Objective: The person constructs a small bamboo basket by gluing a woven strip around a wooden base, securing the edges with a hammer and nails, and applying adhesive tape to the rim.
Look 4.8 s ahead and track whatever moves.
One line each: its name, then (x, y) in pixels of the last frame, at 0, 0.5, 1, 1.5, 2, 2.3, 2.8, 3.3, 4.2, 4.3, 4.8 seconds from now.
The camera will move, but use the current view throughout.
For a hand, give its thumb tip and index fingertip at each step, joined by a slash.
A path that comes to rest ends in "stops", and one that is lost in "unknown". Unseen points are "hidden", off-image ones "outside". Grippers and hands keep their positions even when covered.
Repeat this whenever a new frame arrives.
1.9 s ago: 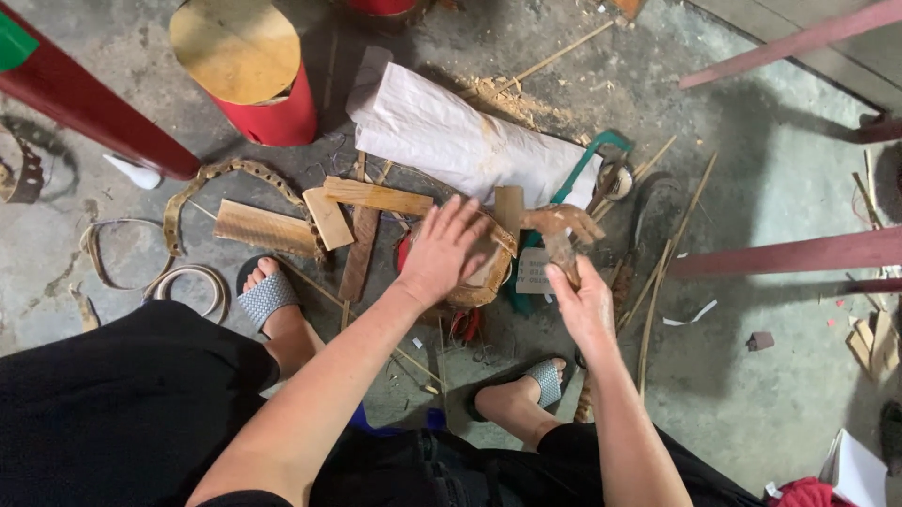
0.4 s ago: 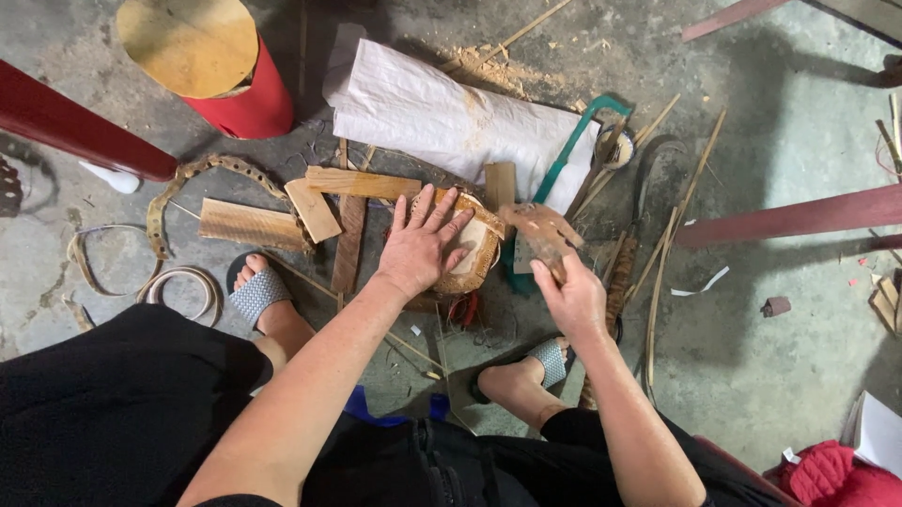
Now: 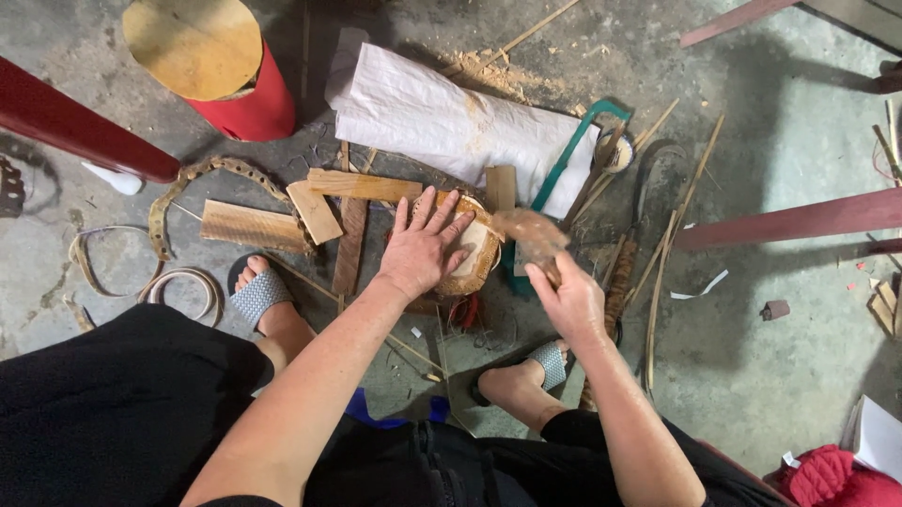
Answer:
claw hammer: (545, 256) (542, 256) (541, 256) (546, 255) (544, 256) (533, 258) (532, 254) (534, 256) (481, 222) (479, 221) (525, 206)
small red drum with folded hide rim: (455, 246) (453, 246) (452, 246) (452, 245) (452, 246) (453, 244) (452, 242) (447, 242) (437, 242) (436, 241) (444, 243)
right hand: (524, 270)/(544, 263) (523, 268)/(542, 259) (523, 270)/(542, 261) (525, 268)/(545, 260) (527, 271)/(546, 258) (518, 274)/(540, 257) (520, 272)/(541, 260) (520, 271)/(540, 266) (469, 235)/(487, 233) (468, 232)/(487, 234) (516, 215)/(513, 227)

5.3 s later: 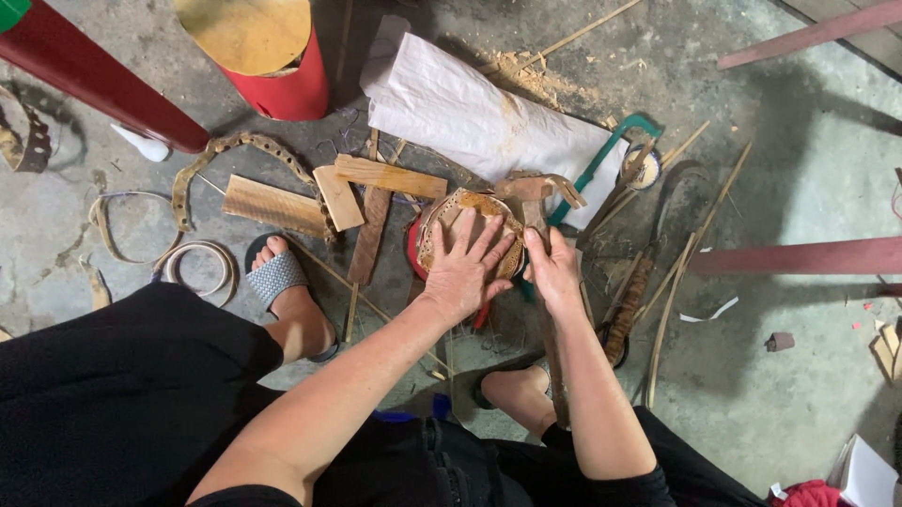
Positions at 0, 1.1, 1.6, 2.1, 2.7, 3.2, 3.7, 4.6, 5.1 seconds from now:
claw hammer: (536, 221) (531, 225) (531, 226) (504, 225) (521, 225) (516, 225) (509, 223) (500, 220) (499, 225)
right hand: (531, 228)/(529, 247) (524, 235)/(522, 247) (524, 234)/(526, 237) (491, 240)/(511, 233) (500, 239)/(511, 242) (492, 238)/(515, 246) (494, 237)/(514, 239) (486, 236)/(511, 237) (480, 240)/(506, 232)

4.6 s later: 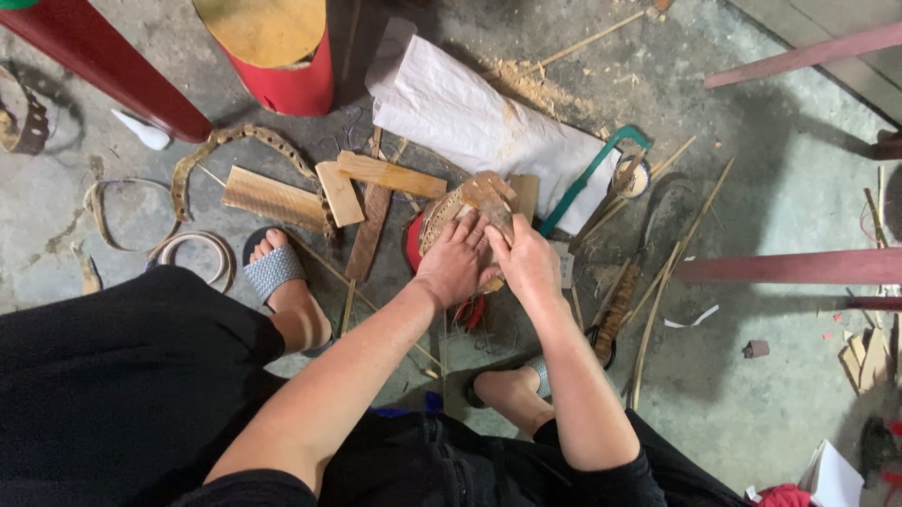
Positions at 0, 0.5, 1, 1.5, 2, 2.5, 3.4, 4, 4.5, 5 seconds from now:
claw hammer: (500, 218) (499, 224) (498, 229) (517, 214) (527, 209) (525, 214) (512, 224) (598, 236) (557, 272) (557, 277)
small red drum with folded hide rim: (458, 241) (458, 242) (458, 240) (460, 240) (461, 238) (461, 240) (458, 245) (480, 243) stops
left hand: (502, 274)/(487, 234) (500, 273)/(485, 237) (502, 274)/(484, 238) (502, 274)/(491, 231) (503, 272)/(494, 227) (501, 274)/(494, 227) (502, 278)/(493, 232) (448, 203)/(442, 188) (444, 204)/(448, 187) (446, 204)/(450, 191)
right hand: (486, 233)/(510, 235) (480, 237)/(505, 230) (484, 237)/(505, 240) (490, 233)/(512, 232) (504, 229)/(515, 234) (504, 230)/(521, 232) (500, 236)/(519, 237) (584, 238)/(599, 242) (548, 274)/(566, 273) (491, 225)/(504, 194)

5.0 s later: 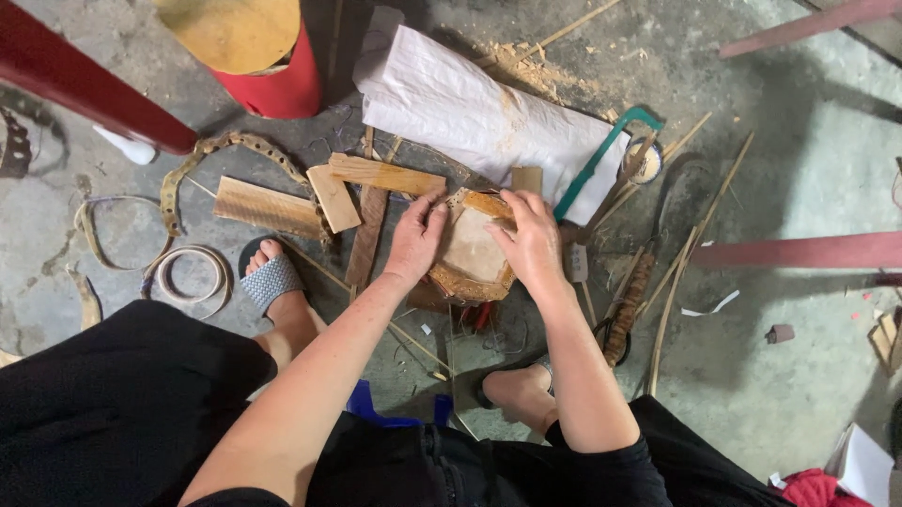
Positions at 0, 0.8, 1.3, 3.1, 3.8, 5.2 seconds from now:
roll of white tape: (190, 275) (190, 275) (190, 275) (190, 275) (190, 275) outside
left hand: (441, 208)/(445, 193) (438, 207)/(446, 190) (441, 208)/(454, 190) (377, 67)/(380, 25) (24, 306)/(21, 291) outside
right hand: (490, 226)/(503, 193) (500, 218)/(506, 196) (509, 210)/(507, 194) outside (372, 396)/(358, 382) (471, 335)/(454, 303)

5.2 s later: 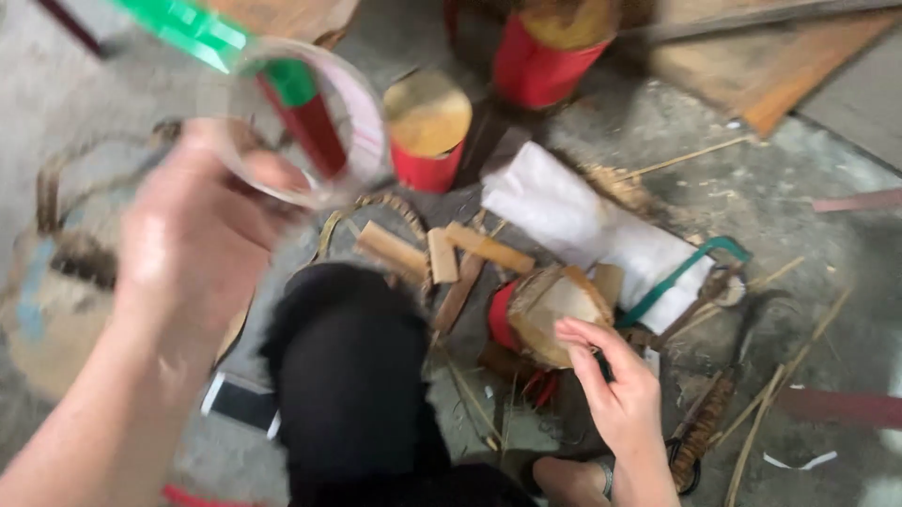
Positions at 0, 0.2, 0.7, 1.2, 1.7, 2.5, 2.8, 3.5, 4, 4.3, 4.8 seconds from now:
roll of white tape: (307, 124) (555, 223) (580, 287) (580, 259) (557, 246) (527, 314) (516, 353) (493, 315) (475, 281) (463, 282) (477, 286)
left hand: (246, 150)/(264, 171) (505, 191)/(529, 216) (549, 285)/(553, 285) (540, 263)/(547, 259) (524, 254)/(530, 254) (527, 336)/(532, 295) (515, 373)/(532, 355) (507, 319)/(501, 313) (487, 282)/(485, 262) (464, 271)/(454, 257) (479, 265)/(471, 258)
right hand: (568, 350)/(558, 324) (637, 355)/(633, 334) (631, 339)/(641, 319) (637, 297)/(639, 283) (619, 303)/(618, 302) (548, 327)/(554, 330) (552, 335)/(558, 346) (598, 321)/(609, 290) (581, 379)/(579, 387) (655, 392)/(649, 391) (674, 447)/(688, 458)

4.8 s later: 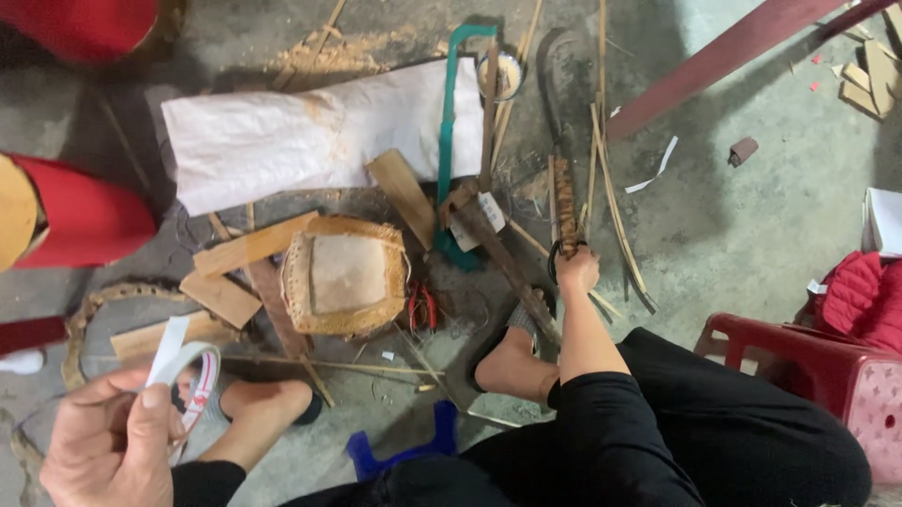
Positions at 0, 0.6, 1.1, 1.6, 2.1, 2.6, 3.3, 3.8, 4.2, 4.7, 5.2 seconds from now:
roll of white tape: (183, 400) (208, 399) (206, 410) (182, 449) (189, 475) (211, 472) (235, 459) (230, 461) (231, 460) (243, 457) (37, 374)
black-handled scissors: (567, 245) (578, 235) (568, 241) (709, 248) (352, 454) (334, 453) (350, 434) (350, 440) (362, 431) (361, 437) (381, 428)
sickle with wrapped handle: (564, 176) (538, 139) stops
left hand: (153, 385)/(145, 378) (179, 378)/(172, 378) (168, 391)/(166, 390) (153, 428)/(160, 429) (178, 453)/(185, 453) (203, 453)/(208, 456) (240, 443)/(242, 451) (237, 442)/(239, 451) (237, 442)/(240, 449) (245, 437)/(249, 446) (53, 387)/(42, 369)
right hand: (564, 252)/(579, 249) (562, 219)/(563, 225) (566, 256)/(587, 254) (688, 255)/(737, 243) (429, 463)/(384, 401) (384, 493)/(360, 405) (395, 476)/(368, 396) (394, 479)/(367, 415) (402, 468)/(391, 413) (404, 475)/(389, 423) (411, 465)/(399, 401)

